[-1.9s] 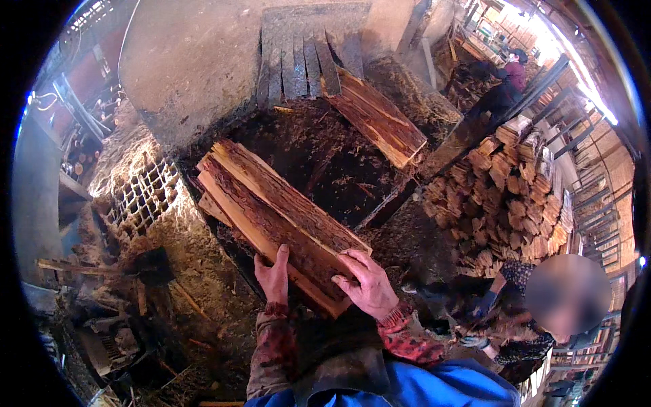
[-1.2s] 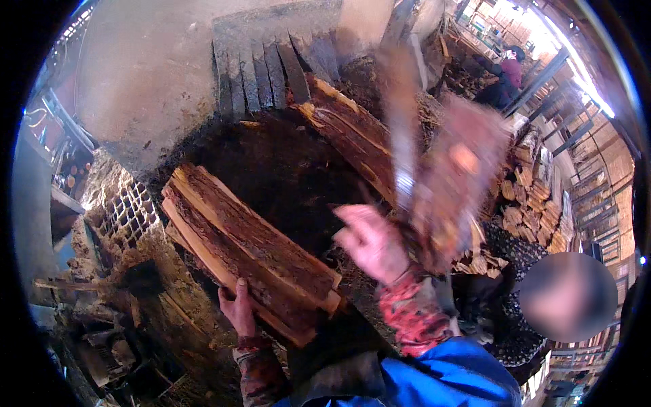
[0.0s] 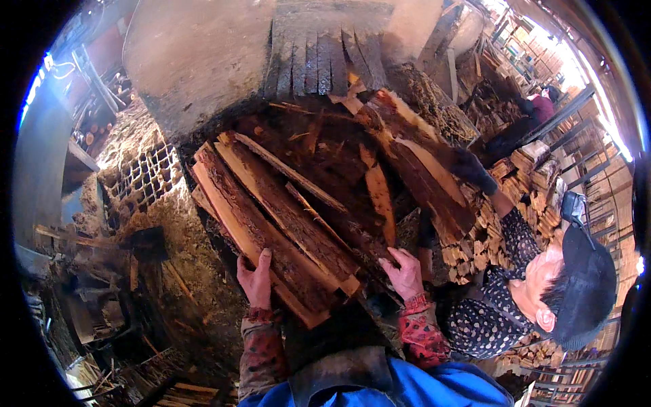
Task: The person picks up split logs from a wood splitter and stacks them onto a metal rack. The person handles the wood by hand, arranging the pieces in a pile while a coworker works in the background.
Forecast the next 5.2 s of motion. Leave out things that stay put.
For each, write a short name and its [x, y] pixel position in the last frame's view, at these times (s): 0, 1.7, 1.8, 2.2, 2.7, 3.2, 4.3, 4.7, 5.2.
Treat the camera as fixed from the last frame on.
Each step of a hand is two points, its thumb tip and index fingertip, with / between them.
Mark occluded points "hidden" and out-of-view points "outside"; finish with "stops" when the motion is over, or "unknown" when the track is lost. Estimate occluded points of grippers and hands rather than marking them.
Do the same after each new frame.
bark slab with yellow patch: hidden [272, 145] [272, 146] [272, 141] [272, 145] [266, 170] [269, 188] [269, 189] [274, 177]
long pale wood plank: hidden hidden hidden hidden hidden hidden [394, 156] [328, 169] [305, 192]
forked pale wood strip: [290, 173] [290, 173] [290, 173] [290, 173] [290, 173] [290, 173] [325, 148] [318, 175] hidden
right hand: [383, 261]/[390, 245] [319, 175]/[328, 159] [319, 175]/[330, 159] [283, 160]/[298, 136] [285, 170]/[295, 146] [284, 202]/[289, 170] [357, 178]/[365, 164] [347, 204]/[348, 196] [378, 222]/[377, 196]

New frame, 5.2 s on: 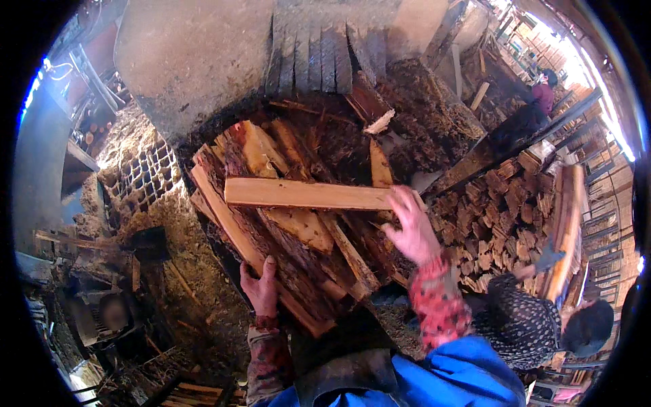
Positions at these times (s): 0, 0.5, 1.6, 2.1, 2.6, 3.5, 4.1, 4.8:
bundle of bark-edged wood slabs: [273, 232] [279, 228] [283, 226] [288, 227] [289, 226] [289, 227] [288, 226] [289, 289]
bark slab with yellow patch: [277, 178] [278, 189] [276, 194] [278, 193] [278, 192] [277, 194] [280, 196] [286, 263]
long pale wood plank: [310, 194] [312, 179] [341, 214] [340, 214] [338, 212] [339, 214] [335, 213] [335, 284]
short pointed wood piece: [380, 168] [380, 168] [407, 220] [366, 196] [330, 174] hidden hidden hidden
thin long wood strip: hidden hidden hidden hidden hidden [340, 150] [304, 146] [315, 210]
left hand: [268, 259]/[257, 255] [267, 258]/[258, 253] [267, 260]/[257, 255] [271, 258]/[259, 253] [272, 258]/[260, 253] [271, 259]/[259, 254] [264, 249]/[258, 244] [264, 322]/[260, 311]
right hand: [385, 227]/[385, 200] [390, 208]/[388, 204] [416, 258]/[422, 258] [395, 223]/[399, 222] [349, 205]/[356, 195] [360, 183]/[365, 177] [331, 182]/[345, 184] [351, 264]/[359, 253]

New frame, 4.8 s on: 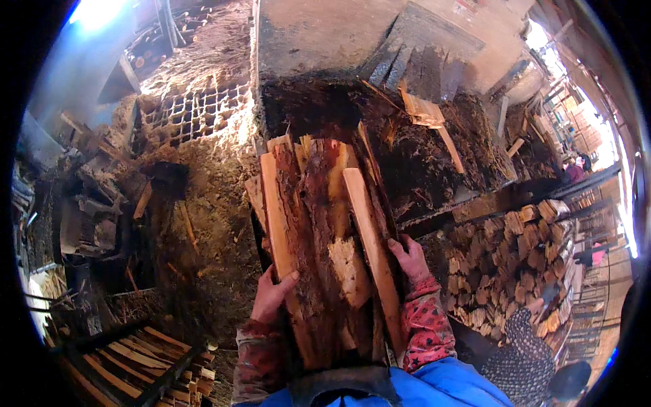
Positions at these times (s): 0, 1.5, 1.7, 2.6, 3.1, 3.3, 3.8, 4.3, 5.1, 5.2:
bundle of bark-edged wood slabs: [328, 249] [302, 258] [307, 257] [269, 225] [257, 255] [296, 309] outside outside outside outside
bark slab with yellow patch: [334, 224] [311, 248] [310, 247] [281, 232] [318, 281] [400, 354] outside outside outside outside
long pale wood plank: [374, 254] [345, 258] [353, 255] [318, 213] [304, 206] [358, 248] outside outside outside outside
thin long wood strip: [376, 183] [317, 181] [322, 177] [257, 167] [211, 174] [249, 278] hidden hidden hidden hidden
left hand: [297, 273]/[290, 265] [305, 303]/[298, 291] [310, 301]/[300, 290] [314, 296]/[292, 284] [374, 308]/[324, 307] [431, 351]/[369, 349] outside outside outside outside
right hand: [390, 242]/[395, 237] [362, 244]/[359, 234] [363, 242]/[361, 230] [327, 197]/[314, 197] [316, 184]/[294, 183] [348, 216]/[314, 212] outside outside outside outside

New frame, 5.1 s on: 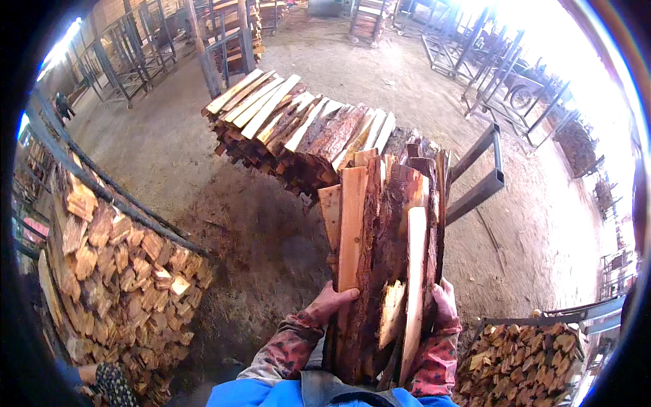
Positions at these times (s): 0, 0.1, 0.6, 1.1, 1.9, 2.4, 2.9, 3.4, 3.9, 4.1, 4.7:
bundle of bark-edged wood slabs: [384, 259] [375, 246] [346, 186] [317, 167] [310, 133] [307, 134] [299, 125] stops
bark slab with yellow patch: [395, 249] [385, 232] [349, 162] [321, 141] [305, 118] [303, 112] [301, 106] [301, 106] [301, 106] [301, 106] hidden
long pale wood plank: [415, 290] [406, 272] [377, 198] [340, 177] [313, 141] [307, 135] [300, 131] stops
left hand: [358, 290]/[359, 282] [350, 270]/[351, 265] [325, 189]/[327, 194] [297, 153]/[299, 164] [300, 122]/[288, 112] [293, 121]/[283, 116] [267, 186]/[258, 189] [274, 190]/[275, 196] [281, 173]/[283, 172] [278, 177]/[277, 177] [288, 197]/[285, 198]
right hand: [433, 284]/[427, 273] [424, 265]/[418, 255] [388, 190]/[390, 192] [350, 166]/[360, 176] [329, 135]/[341, 132] [323, 138]/[332, 129] [313, 179]/[319, 177] [289, 167]/[294, 171] [287, 169]/[291, 173] [288, 170]/[291, 175] [340, 281]/[338, 286]

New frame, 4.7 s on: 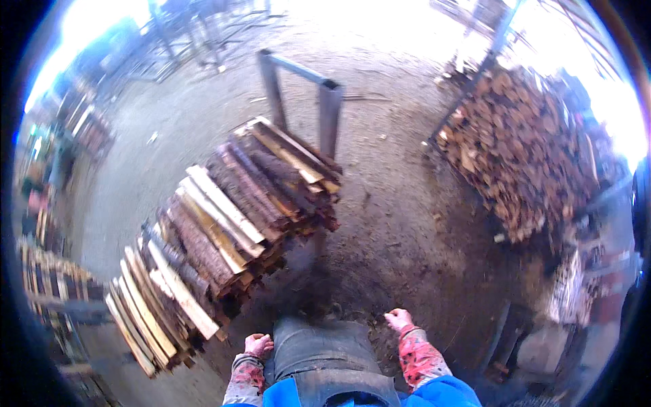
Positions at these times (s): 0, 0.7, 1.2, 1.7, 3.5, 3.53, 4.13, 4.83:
left hand: [267, 337]/[266, 338] [301, 261]/[298, 264] [371, 251]/[366, 252] [392, 256]/[386, 258] [570, 299]/[567, 299] [571, 303]/[568, 303] [571, 312]/[571, 310] [573, 325]/[569, 329]
right hand: [382, 316]/[385, 317] [374, 333]/[372, 337] [399, 343]/[395, 346] [438, 337]/[434, 341] [563, 339]/[567, 345] [562, 341]/[566, 346] [570, 326]/[570, 334] [569, 349]/[570, 357]

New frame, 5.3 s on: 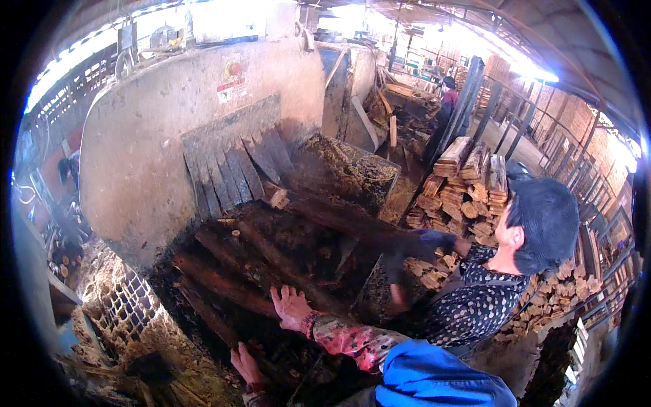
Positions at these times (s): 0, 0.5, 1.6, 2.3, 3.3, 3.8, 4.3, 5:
dark bark slab: [212, 317] [212, 311] [232, 337] [225, 329] [223, 311] [218, 305] [219, 302] [225, 302]
reddish bark slab: [234, 287] [233, 290] [220, 325] [212, 322] [209, 308] [206, 301] [209, 295] [214, 294]
long brown bark slab: [244, 265] [244, 265] [264, 290] [247, 299] [248, 302] hidden hidden hidden
bark slab with pale cut face: hidden hidden hidden hidden [274, 272] [250, 302] [255, 308] [255, 308]
left hand: [238, 343]/[238, 339] [233, 339]/[243, 337] [265, 346]/[256, 343] [261, 345]/[251, 342] [250, 330]/[242, 328] [240, 323]/[236, 325] [250, 316]/[238, 320] [257, 319]/[236, 321]
right hand: [282, 319]/[274, 285] [272, 326]/[273, 292] [317, 326]/[315, 291] [272, 328]/[261, 307] [303, 302]/[297, 270] [269, 349]/[268, 317] [322, 338]/[321, 329] [332, 341]/[331, 330]

